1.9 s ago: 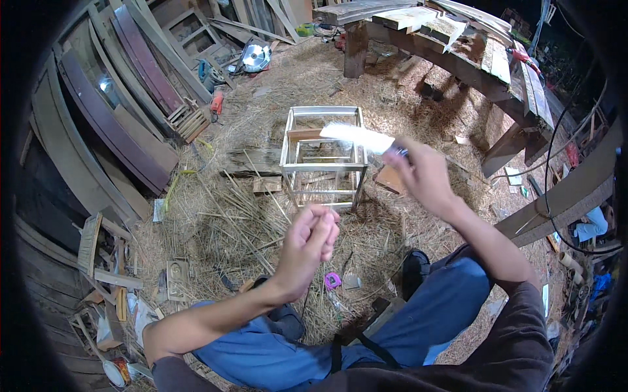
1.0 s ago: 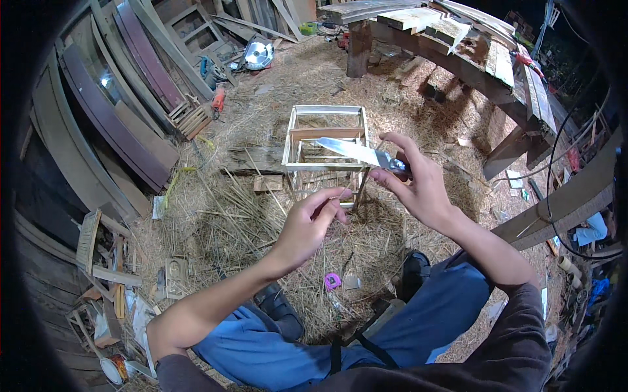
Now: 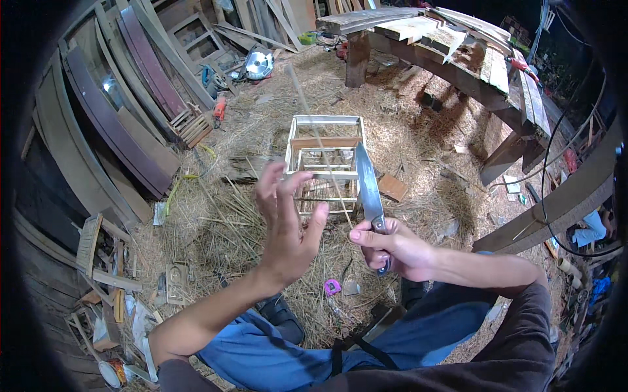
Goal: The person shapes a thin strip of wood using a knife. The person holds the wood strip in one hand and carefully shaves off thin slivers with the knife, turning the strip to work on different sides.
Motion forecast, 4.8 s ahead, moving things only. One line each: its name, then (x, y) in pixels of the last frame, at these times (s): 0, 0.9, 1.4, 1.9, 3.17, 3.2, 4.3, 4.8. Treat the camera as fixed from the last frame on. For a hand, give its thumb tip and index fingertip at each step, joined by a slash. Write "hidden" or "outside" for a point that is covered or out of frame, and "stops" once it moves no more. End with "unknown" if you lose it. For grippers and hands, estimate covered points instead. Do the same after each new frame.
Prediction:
steel knife with dark handle: (372, 204) (350, 212) (339, 234) (341, 224) (321, 235) (320, 235) (353, 193) (325, 228)
thin wood strip: (322, 149) (361, 140) (367, 141) (365, 131) (377, 133) (374, 135) (350, 137) (348, 139)
left hand: (323, 209)/(315, 182) (340, 223)/(343, 228) (345, 241)/(345, 232) (338, 237)/(338, 230) (326, 239)/(331, 236) (326, 240)/(331, 234) (326, 247)/(331, 247) (321, 248)/(325, 254)
right hand: (354, 235)/(352, 240) (366, 230)/(361, 207) (363, 244)/(361, 217) (363, 236)/(365, 208) (347, 241)/(344, 218) (346, 243)/(343, 219) (372, 212)/(373, 188) (348, 237)/(351, 214)

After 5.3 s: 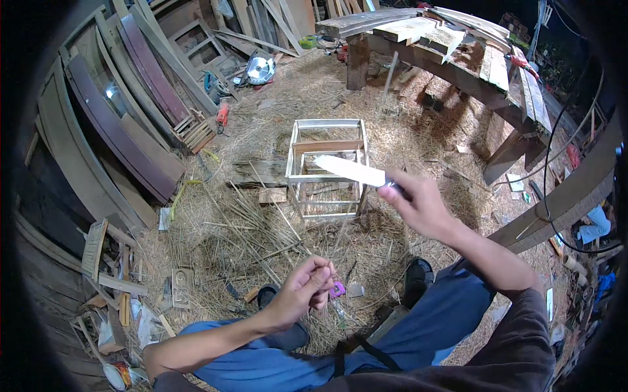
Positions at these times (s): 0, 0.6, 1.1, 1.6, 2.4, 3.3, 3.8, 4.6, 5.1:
steel knife with dark handle: (365, 174) (335, 195) (331, 239) (380, 147) (331, 230) (364, 146) (317, 238) (363, 162) (330, 223)
thin wood strip: (364, 162) (351, 144) (363, 136) (371, 159) (371, 145) (355, 153) (331, 152) (357, 158) (351, 154)
left hand: (328, 271)/(332, 275) (335, 231)/(341, 231) (339, 243)/(341, 232) (334, 259)/(338, 265) (334, 240)/(338, 231) (332, 252)/(336, 257) (316, 239)/(320, 238) (331, 246)/(338, 249) (331, 234)/(332, 250)
right hand: (379, 192)/(374, 178) (355, 214)/(340, 199) (355, 248)/(349, 220) (388, 168)/(386, 160) (350, 242)/(337, 214) (386, 172)/(385, 154) (338, 244)/(332, 222) (378, 180)/(374, 165) (349, 232)/(340, 213)

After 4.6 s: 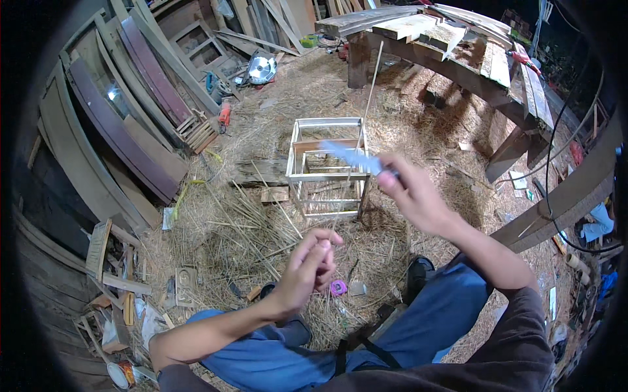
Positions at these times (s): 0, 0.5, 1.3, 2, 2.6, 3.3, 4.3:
steel knife with dark handle: (362, 161) (329, 221) (330, 206) (331, 229) (326, 226) (335, 222) (343, 189)
thin wood strip: (355, 157) (350, 153) (347, 163) (347, 165) (344, 165) (343, 167) (361, 164)
left hand: (330, 245)/(338, 248) (330, 233)/(331, 249) (330, 244)/(336, 249) (334, 233)/(337, 233) (333, 238)/(336, 235) (330, 233)/(337, 228) (331, 250)/(339, 248)
right hand: (377, 178)/(373, 163) (348, 231)/(339, 212) (349, 220)/(336, 199) (353, 235)/(344, 207) (346, 235)/(343, 211) (354, 234)/(353, 205) (359, 211)/(346, 183)

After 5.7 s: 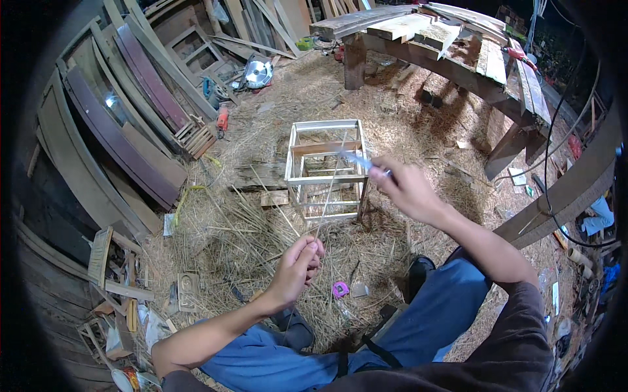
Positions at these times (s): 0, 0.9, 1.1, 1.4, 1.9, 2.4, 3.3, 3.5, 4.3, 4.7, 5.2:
steel knife with dark handle: (366, 165) (356, 170) (327, 223) (343, 210) (333, 225) (336, 221) (337, 220) (372, 147) (383, 159) (365, 158) (354, 163)
thin wood strip: (329, 192) (342, 196) (345, 184) (346, 183) (350, 188) (354, 185) (350, 188) (345, 190) (344, 196) (353, 188) (352, 198)
left hand: (316, 244)/(321, 253) (330, 240)/(339, 247) (329, 237)/(336, 244) (331, 236)/(339, 240) (336, 245)/(343, 246) (338, 232)/(343, 243) (327, 238)/(334, 242) (327, 235)/(333, 239) (323, 224)/(332, 228) (336, 229)/(341, 230) (344, 234)/(348, 236)
right hand: (369, 177)/(368, 171) (371, 188)/(369, 171) (351, 232)/(349, 211) (363, 216)/(359, 195) (352, 235)/(351, 215) (352, 234)/(351, 214) (360, 222)/(361, 206) (377, 176)/(379, 165) (383, 169)/(374, 161) (370, 170)/(364, 157) (368, 174)/(352, 170)

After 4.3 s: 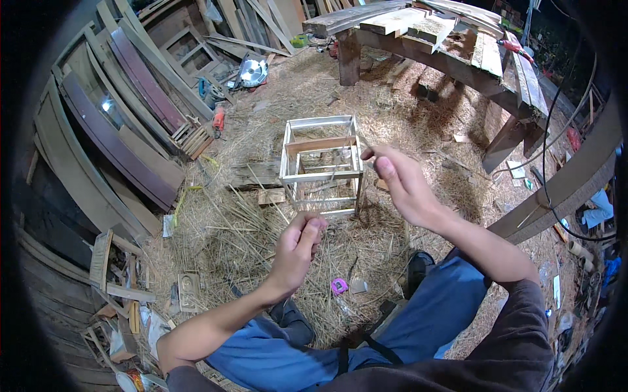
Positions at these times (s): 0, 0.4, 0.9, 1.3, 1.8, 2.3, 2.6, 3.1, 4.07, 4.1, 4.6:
steel knife with dark handle: (375, 154) (357, 153) (345, 159) (351, 182) (331, 213) (384, 128) (322, 209) (330, 205) (330, 192) (326, 198) (329, 213)
thin wood strip: (337, 192) (345, 185) (345, 194) (339, 203) (338, 200) (330, 196) (325, 193) (322, 187) (329, 205) (327, 211) (330, 197)
left hand: (316, 221)/(325, 225) (330, 226)/(335, 227) (338, 231)/(342, 233) (334, 219)/(344, 221) (330, 222)/(334, 232) (330, 239)/(335, 244) (313, 228)/(320, 237) (315, 219)/(321, 230) (313, 231)/(320, 228) (314, 230)/(322, 226) (324, 232)/(330, 237)
right hand: (375, 164)/(366, 157) (361, 166)/(356, 152) (359, 170)/(343, 166) (353, 193)/(338, 185) (347, 228)/(343, 207) (385, 148)/(384, 141) (341, 218)/(336, 199) (348, 212)/(345, 191) (346, 201)/(346, 181) (344, 207)/(344, 187) (346, 218)/(342, 195)

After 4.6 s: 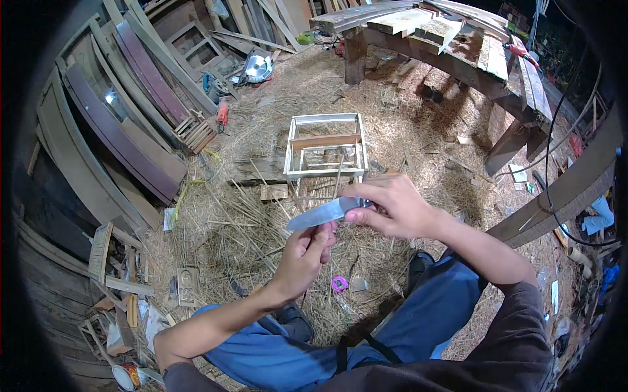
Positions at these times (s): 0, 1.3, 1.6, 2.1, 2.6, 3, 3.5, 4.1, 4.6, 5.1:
steel knife with dark handle: (333, 210) (334, 189) (331, 205) (381, 123) (351, 144) (360, 141) (358, 149) (369, 174) (379, 209) (393, 211)
thin wood strip: (335, 194) hidden (332, 193) (334, 197) (336, 200) (338, 197) (352, 187) (365, 201) (369, 237) (373, 237)
left hand: (327, 228)/(333, 234) (315, 222)/(324, 224) (323, 224)/(330, 228) (336, 238)/(342, 237) (323, 227)/(329, 228) (327, 226)/(332, 227) (346, 210)/(351, 214) (358, 221)/(368, 222) (350, 259)/(359, 251) (355, 253)/(358, 248)
right hand: (350, 215)/(346, 192) (351, 199)/(348, 177) (349, 212)/(343, 192) (388, 138)/(387, 129) (369, 155)/(366, 149) (371, 154)/(360, 161) (369, 167)/(374, 172) (381, 181)/(386, 188) (389, 215)/(395, 223) (399, 222)/(402, 230)

